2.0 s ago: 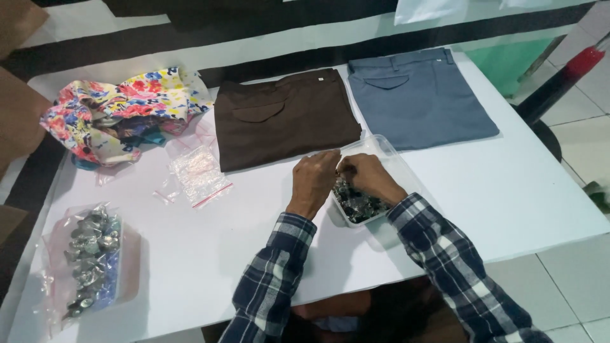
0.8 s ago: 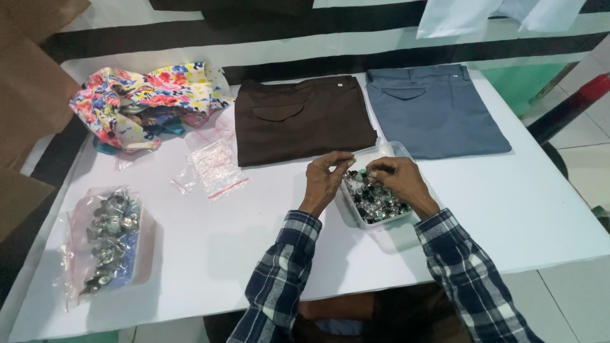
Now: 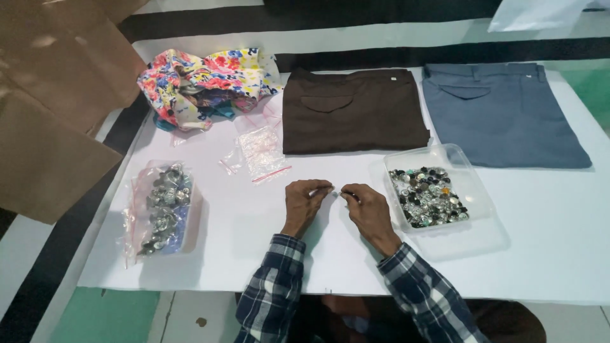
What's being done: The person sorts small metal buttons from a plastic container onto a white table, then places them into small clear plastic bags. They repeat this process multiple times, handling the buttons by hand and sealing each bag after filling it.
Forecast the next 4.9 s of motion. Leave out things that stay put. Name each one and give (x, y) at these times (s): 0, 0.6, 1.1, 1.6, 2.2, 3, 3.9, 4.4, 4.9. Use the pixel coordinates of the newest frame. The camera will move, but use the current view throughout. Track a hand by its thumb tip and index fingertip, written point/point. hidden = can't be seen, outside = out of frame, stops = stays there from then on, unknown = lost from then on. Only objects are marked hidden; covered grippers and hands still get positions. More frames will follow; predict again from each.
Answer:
small round metal button: hidden hidden hidden hidden hidden (357, 179) (326, 186) stops
small round metal button: hidden hidden hidden hidden hidden (374, 186) (336, 187) stops
left hand: (330, 187)/(332, 183) (327, 194)/(329, 183) (369, 181)/(369, 171) (398, 174)/(404, 177) (410, 174)/(409, 176) (360, 181)/(359, 171) (325, 188)/(325, 182) (328, 188)/(325, 180) (335, 194)/(325, 179)
right hand: (344, 194)/(343, 189) (342, 189)/(340, 184) (406, 175)/(406, 172) (418, 175)/(417, 177) (436, 176)/(425, 173) (378, 188)/(376, 180) (338, 189)/(340, 184) (338, 187)/(339, 183) (342, 195)/(346, 185)

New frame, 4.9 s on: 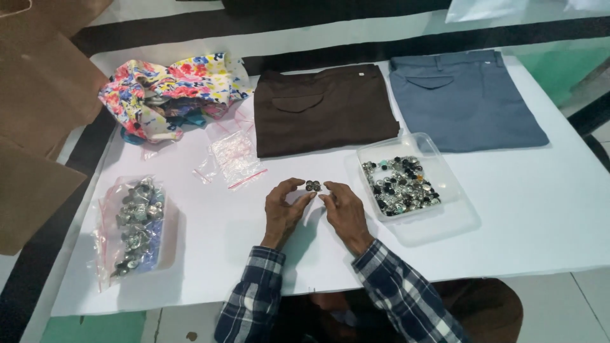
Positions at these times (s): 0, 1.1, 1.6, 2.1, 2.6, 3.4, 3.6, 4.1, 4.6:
left hand: (315, 194)/(304, 181) (380, 169)/(381, 171) (381, 174)/(382, 171) (381, 167)/(382, 166) (388, 155)/(389, 140) (368, 143)/(380, 133) (367, 145)/(377, 132) (368, 149)/(374, 134) (379, 155)/(386, 143)
right hand: (322, 194)/(325, 184) (413, 182)/(409, 180) (419, 178)/(413, 175) (415, 175)/(406, 171) (397, 169)/(396, 169) (389, 172)/(388, 170) (390, 162)/(385, 158) (387, 167)/(385, 166) (387, 154)/(382, 147)

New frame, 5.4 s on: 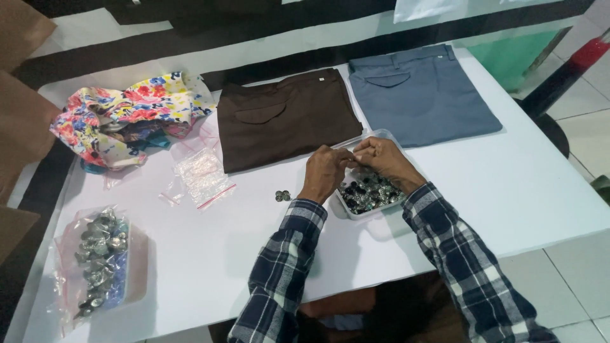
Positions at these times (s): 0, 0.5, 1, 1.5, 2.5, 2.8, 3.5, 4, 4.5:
small round metal button: (351, 156) (347, 152) (343, 147) (340, 148) (275, 203) (281, 200) stops
small round metal button: hidden hidden hidden (356, 157) (290, 201) stops
left hand: (347, 163)/(352, 156) (340, 150)/(344, 146) (341, 151)/(343, 148) (339, 151)/(339, 146) (270, 204)/(270, 200) (274, 204)/(275, 197) (279, 208)/(271, 198) (345, 176)/(351, 167) (342, 175)/(351, 166)
right hand: (355, 157)/(353, 149) (343, 179)/(339, 171) (354, 170)/(342, 169) (358, 158)/(356, 149) (293, 202)/(291, 198) (290, 200)/(288, 195) (292, 201)/(292, 192) (358, 167)/(355, 162) (358, 159)/(360, 162)

